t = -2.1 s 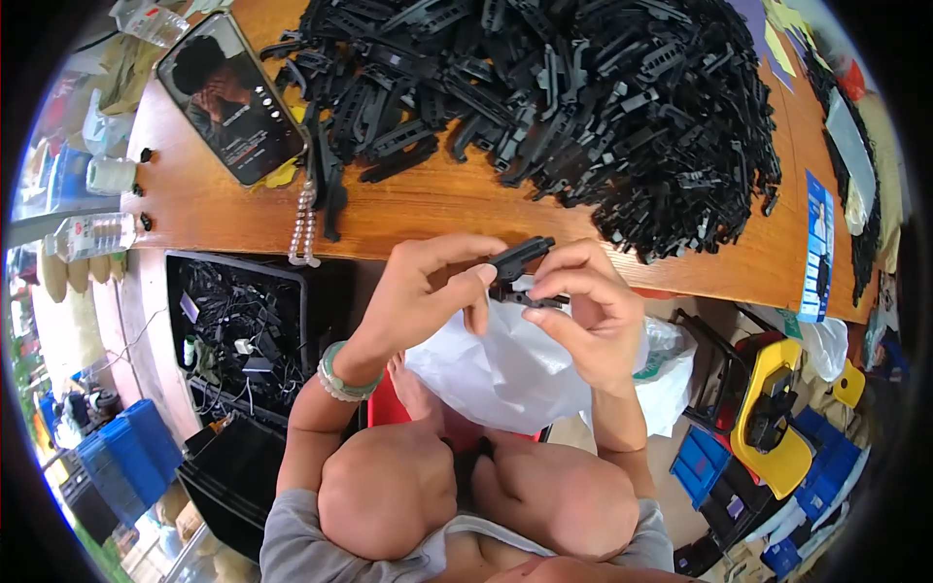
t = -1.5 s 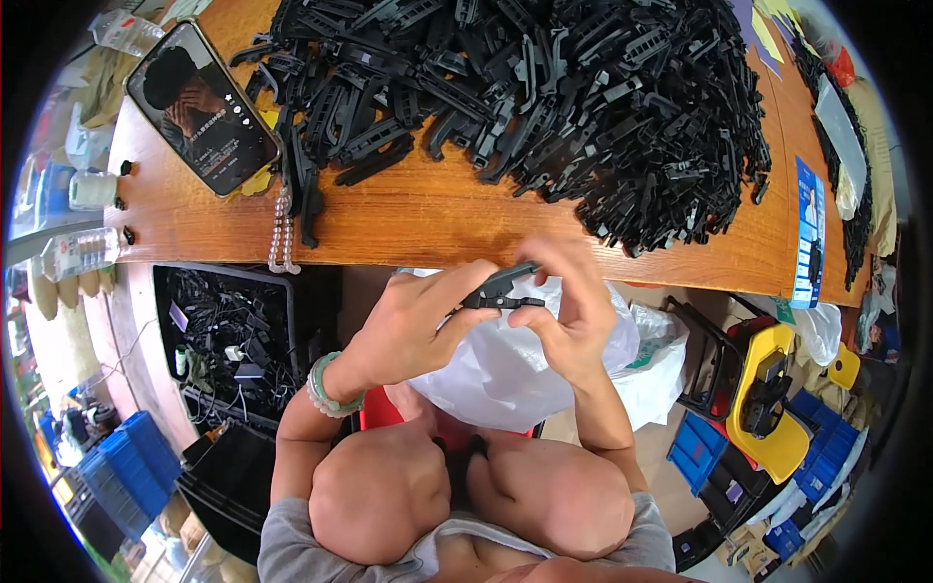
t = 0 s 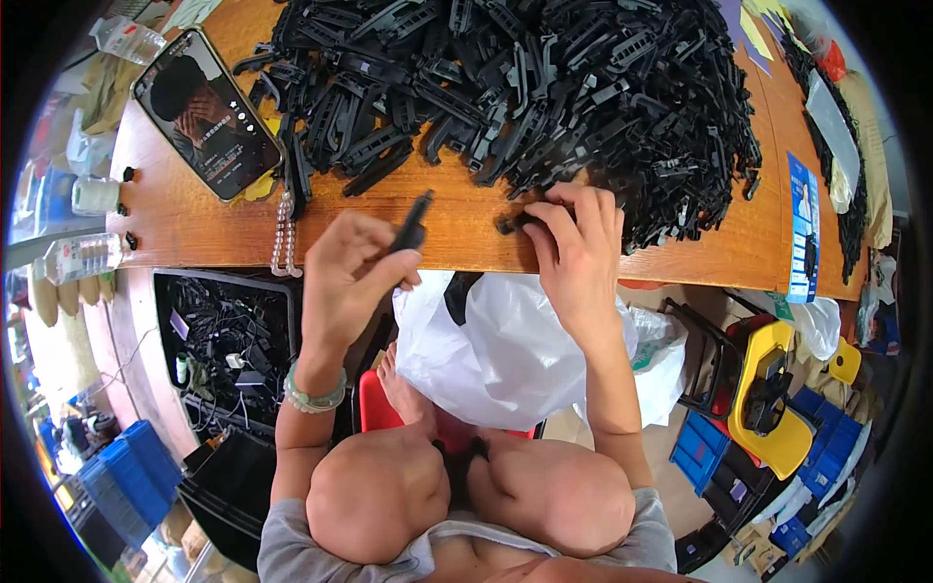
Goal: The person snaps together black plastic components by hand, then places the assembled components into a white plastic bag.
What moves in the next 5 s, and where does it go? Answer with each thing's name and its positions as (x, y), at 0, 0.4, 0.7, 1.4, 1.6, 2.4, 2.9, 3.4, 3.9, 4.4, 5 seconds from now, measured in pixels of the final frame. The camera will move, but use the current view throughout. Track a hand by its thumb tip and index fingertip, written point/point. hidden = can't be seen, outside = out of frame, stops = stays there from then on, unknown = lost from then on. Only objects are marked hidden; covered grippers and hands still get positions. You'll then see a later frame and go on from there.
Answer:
long black plastic housing: (410, 233) (437, 229) (474, 243) (501, 280) (488, 291) hidden hidden hidden hidden hidden hidden
small black plastic insert: (519, 222) (497, 222) (489, 285) (518, 287) (510, 296) hidden hidden hidden hidden hidden hidden
long black plastic housing: hidden hidden hidden hidden hidden (398, 152) (414, 231) (477, 254) (494, 275) (505, 300) hidden
small black plastic insert: hidden hidden hidden hidden hidden hidden (508, 234) (484, 291) (499, 291) (521, 307) hidden
left hand: (410, 256)/(392, 242) (412, 228)/(437, 217) (448, 250)/(468, 244) (490, 303)/(496, 266) (479, 315)/(484, 274) (403, 168)/(388, 158) (425, 243)/(409, 191) (441, 235)/(469, 233) (497, 311)/(495, 261) (499, 322)/(505, 281) (398, 207)/(392, 195)
right hand: (537, 226)/(539, 206) (519, 234)/(515, 213) (496, 285)/(497, 268) (506, 289)/(519, 255) (512, 301)/(519, 265) (545, 239)/(541, 213) (533, 243)/(530, 217) (513, 300)/(512, 284) (520, 303)/(524, 281) (509, 313)/(523, 278) (549, 224)/(553, 202)

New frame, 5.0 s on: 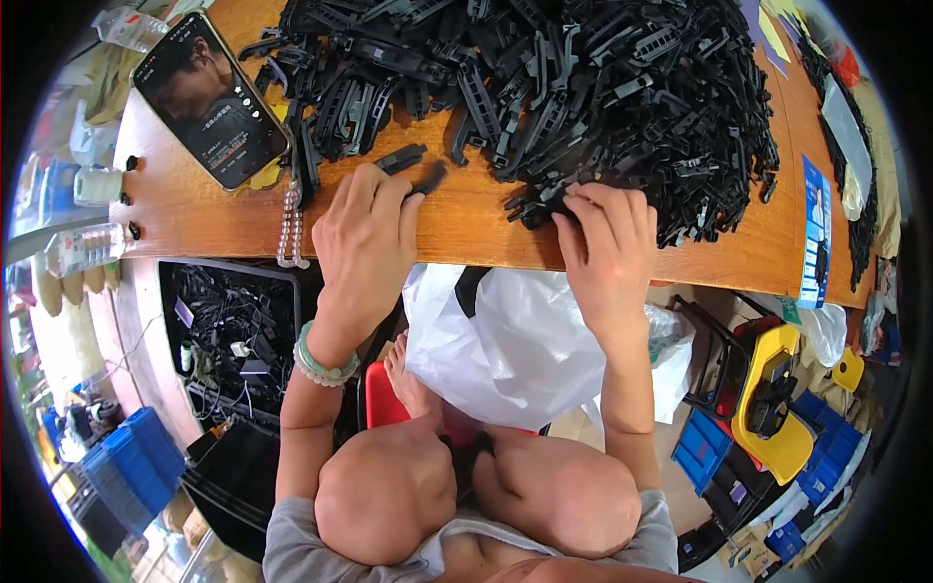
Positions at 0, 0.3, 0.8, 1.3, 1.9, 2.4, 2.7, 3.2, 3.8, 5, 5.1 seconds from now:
long black plastic housing: (418, 187) (484, 255) (430, 218) (462, 226) (506, 262) (506, 270) (511, 275) (517, 291) hidden hidden hidden
small black plastic insert: hidden (598, 205) (577, 182) (541, 252) (509, 287) (522, 287) (523, 292) (535, 298) hidden hidden hidden
long black plastic housing: (391, 163) (383, 168) (383, 168) (383, 168) (383, 168) (383, 168) (383, 168) (383, 168) (390, 165) (499, 270) (499, 271)
small black plastic insert: hidden hidden hidden hidden hidden hidden hidden hidden (583, 195) (509, 289) (508, 290)
left hand: (410, 198)/(404, 185) (468, 256)/(472, 246) (373, 182)/(424, 194) (435, 199)/(475, 191) (490, 260)/(516, 248) (501, 304)/(503, 253) (509, 310)/(509, 257) (510, 317)/(510, 272) (391, 174)/(381, 152) (498, 301)/(500, 253) (498, 303)/(500, 254)
right hand: (566, 219)/(571, 198) (583, 220)/(601, 175) (559, 192)/(568, 125) (562, 257)/(552, 238) (516, 290)/(525, 273) (524, 288)/(534, 273) (519, 293)/(536, 265) (518, 304)/(533, 267) (563, 195)/(580, 177) (527, 297)/(531, 274) (527, 298)/(530, 277)

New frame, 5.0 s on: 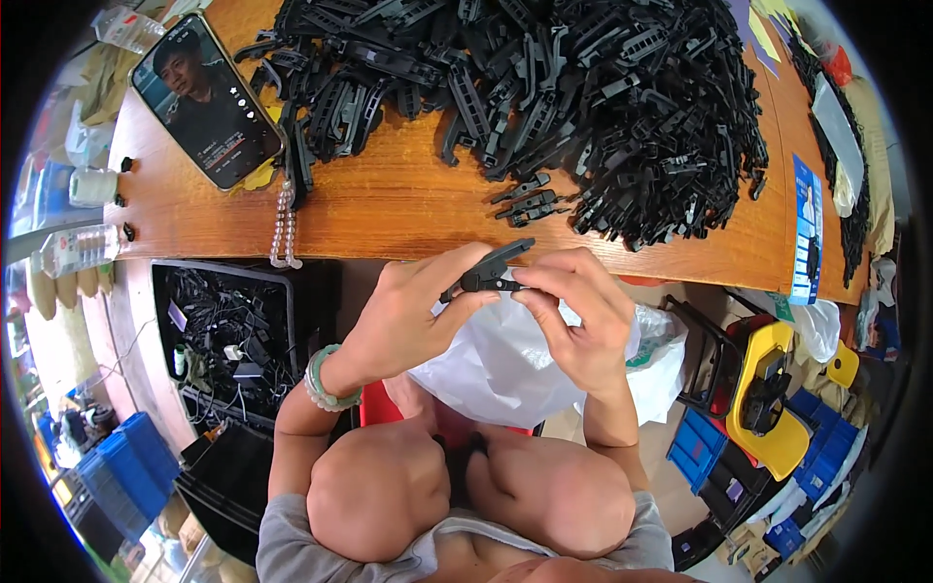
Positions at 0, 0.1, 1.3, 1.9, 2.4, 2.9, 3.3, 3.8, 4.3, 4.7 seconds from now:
long black plastic housing: (468, 99) (468, 99) (465, 90) (496, 248) (506, 253) (515, 270) (514, 267) hidden hidden hidden
small black plastic insert: (536, 214) (536, 214) (548, 213) (508, 279) (522, 269) (531, 282) (533, 274) hidden hidden hidden
long black plastic housing: hidden hidden hidden (455, 127) (455, 127) (455, 127) (455, 127) (449, 128) (458, 149) (517, 241)
small black plastic insert: hidden hidden hidden hidden (517, 200) (517, 200) (517, 200) (514, 212) (539, 221) (532, 276)
left hand: (488, 298)/(489, 250) (488, 299)/(490, 251) (445, 124)/(472, 90) (485, 225)/(503, 214) (512, 289)/(520, 238) (499, 295)/(512, 251) (498, 292)/(509, 251) (454, 125)/(438, 119) (443, 187)/(437, 172) (492, 249)/(509, 239)
right hand: (517, 293)/(520, 270) (517, 294)/(519, 273) (549, 225)/(550, 212) (519, 291)/(521, 269) (532, 269)/(537, 256) (519, 286)/(536, 246) (522, 277)/(534, 246) (512, 224)/(519, 199) (529, 237)/(538, 213) (529, 288)/(526, 260)

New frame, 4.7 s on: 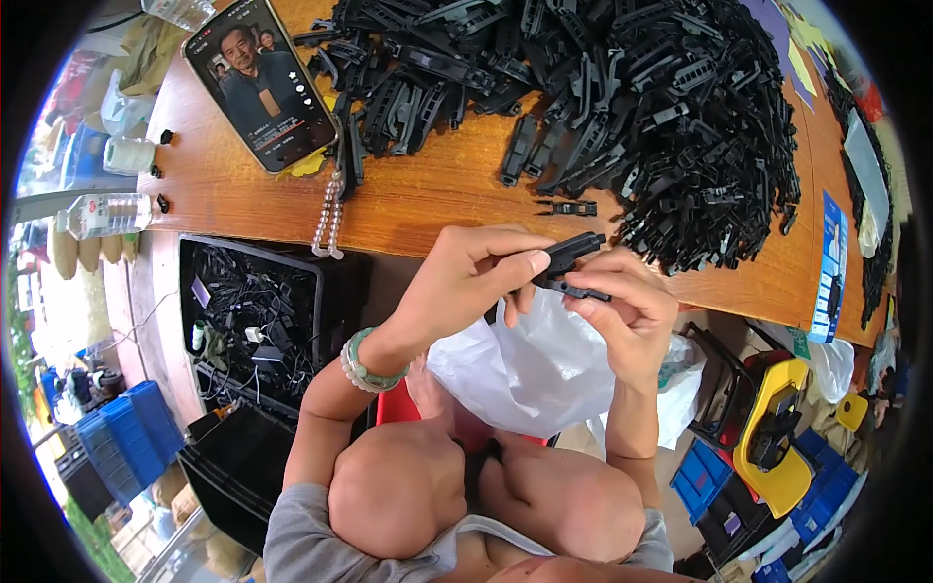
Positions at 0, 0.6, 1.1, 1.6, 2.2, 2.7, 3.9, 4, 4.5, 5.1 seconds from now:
long black plastic housing: (563, 255) (540, 267) (544, 282) (542, 284) (543, 282) hidden hidden hidden hidden hidden
small black plastic insert: (576, 290) (558, 284) (559, 296) (561, 297) (560, 292) hidden hidden hidden hidden hidden
long black plastic housing: (518, 150) (518, 150) (518, 150) (518, 150) (518, 150) (514, 136) (537, 284) (539, 285) (530, 307) hidden
small black plastic insert: (569, 208) (569, 208) (569, 208) (569, 208) (569, 208) (556, 213) (554, 297) (555, 298) (553, 313) hidden
long black plastic housing: hidden hidden hidden hidden hidden hidden (545, 147) (545, 147) (545, 147) (511, 159)
left hand: (539, 260)/(554, 253) (534, 301)/(542, 257) (532, 304)/(547, 264) (536, 307)/(541, 267) (533, 303)/(538, 270) (524, 147)/(504, 141) (532, 307)/(541, 261) (531, 307)/(540, 262) (525, 318)/(532, 280) (506, 169)/(493, 158)
right hand: (569, 302)/(570, 274) (544, 298)/(568, 256) (538, 306)/(560, 256) (540, 313)/(557, 248) (547, 301)/(558, 269) (569, 231)/(572, 208) (554, 298)/(563, 260) (551, 299)/(559, 259) (558, 316)/(557, 282) (605, 212)/(604, 191)

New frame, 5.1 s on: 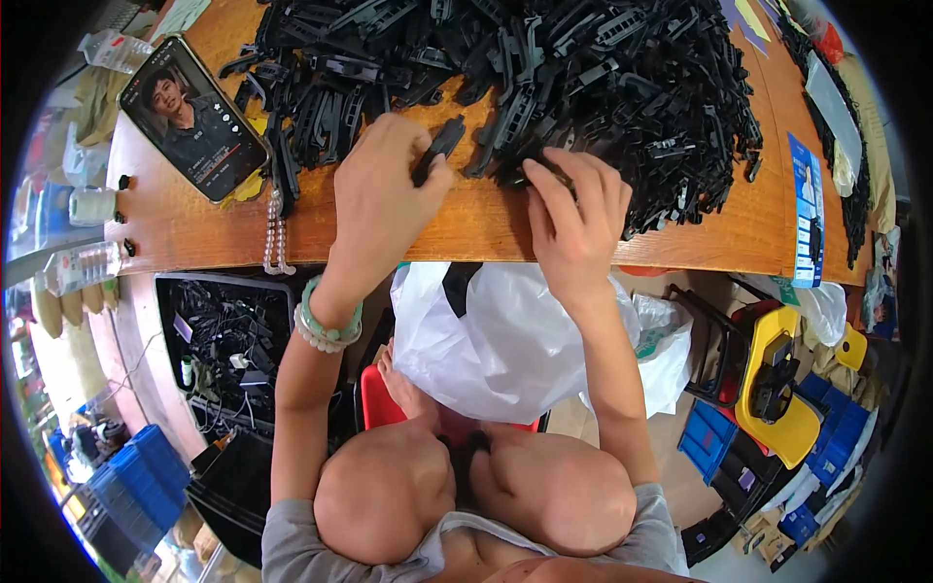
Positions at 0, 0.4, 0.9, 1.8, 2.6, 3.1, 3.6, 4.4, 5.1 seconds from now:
long black plastic housing: (439, 150) (477, 225) (482, 252) hidden hidden hidden hidden hidden hidden
small black plastic insert: (542, 172) (486, 260) (512, 260) hidden hidden hidden hidden hidden hidden
long black plastic housing: hidden hidden hidden (487, 149) (451, 162) (492, 229) (486, 255) hidden hidden
small black plastic insert: hidden hidden hidden hidden (561, 172) (510, 242) (513, 264) hidden hidden
long black plastic housing: hidden hidden hidden hidden (497, 121) (497, 121) (497, 121) (503, 114) (488, 222)
small black plastic insert: hidden hidden hidden hidden (512, 172) (512, 172) (512, 172) (520, 154) (504, 241)
left hand: (435, 160)/(420, 152) (459, 216)/(473, 200) (489, 275)/(488, 232) (487, 165)/(487, 145) (444, 175)/(436, 163) (498, 260)/(506, 209) (485, 274)/(493, 238) (508, 120)/(500, 92) (465, 216)/(477, 207)
right hand: (543, 186)/(535, 164) (497, 274)/(490, 249) (506, 268)/(521, 233) (508, 191)/(511, 163) (562, 186)/(567, 163) (521, 248)/(519, 230) (509, 267)/(510, 224) (506, 188)/(520, 171) (510, 234)/(502, 191)

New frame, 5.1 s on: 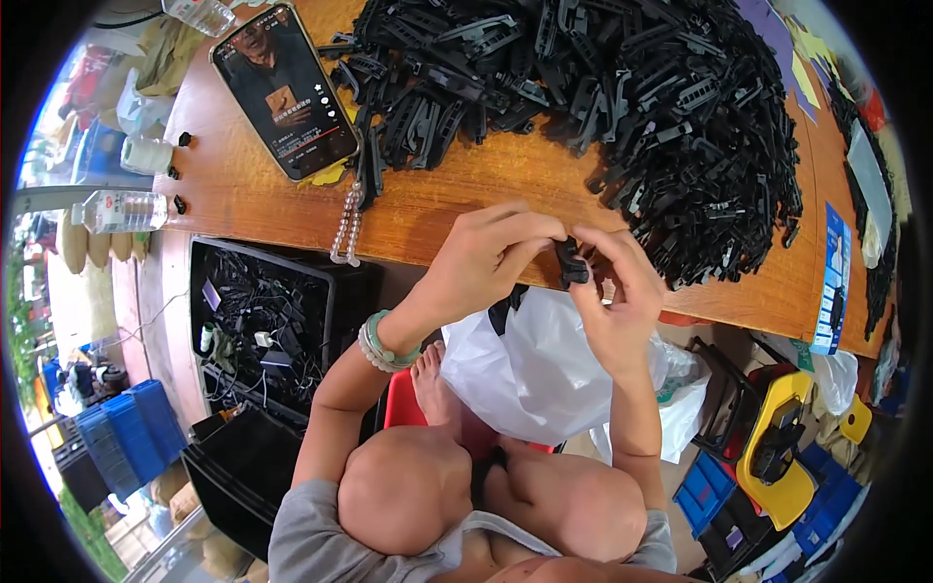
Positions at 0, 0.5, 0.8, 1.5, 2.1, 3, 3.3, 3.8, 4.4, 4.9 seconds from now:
long black plastic housing: (566, 252) (544, 228) (562, 250) (562, 267) (570, 291) hidden hidden hidden hidden hidden
small black plastic insert: (577, 271) (555, 283) (558, 278) (579, 280) (586, 297) hidden hidden hidden hidden hidden
bunch of black plastic housings: hidden hidden hidden (483, 45) (483, 45) (468, 26) (492, 92) (486, 156) (481, 176) (481, 176)
small black plastic insert: hidden hidden hidden hidden hidden hidden hidden (593, 222) (625, 260) (617, 261)
left hand: (540, 242)/(553, 236) (527, 226)/(543, 219) (545, 245)/(553, 237) (560, 294)/(566, 260) (557, 308)/(572, 277) (521, 18)/outside (544, 83)/(515, 41) (538, 134)/(543, 82) (403, 178)/(399, 164) (404, 183)/(399, 177)
right hand: (577, 265)/(579, 226) (570, 288)/(573, 263) (568, 281)/(572, 271) (573, 287)/(587, 268) (573, 295)/(592, 269) (609, 214)/(614, 183) (588, 203)/(600, 162) (594, 237)/(596, 197) (616, 246)/(623, 228) (597, 268)/(609, 250)

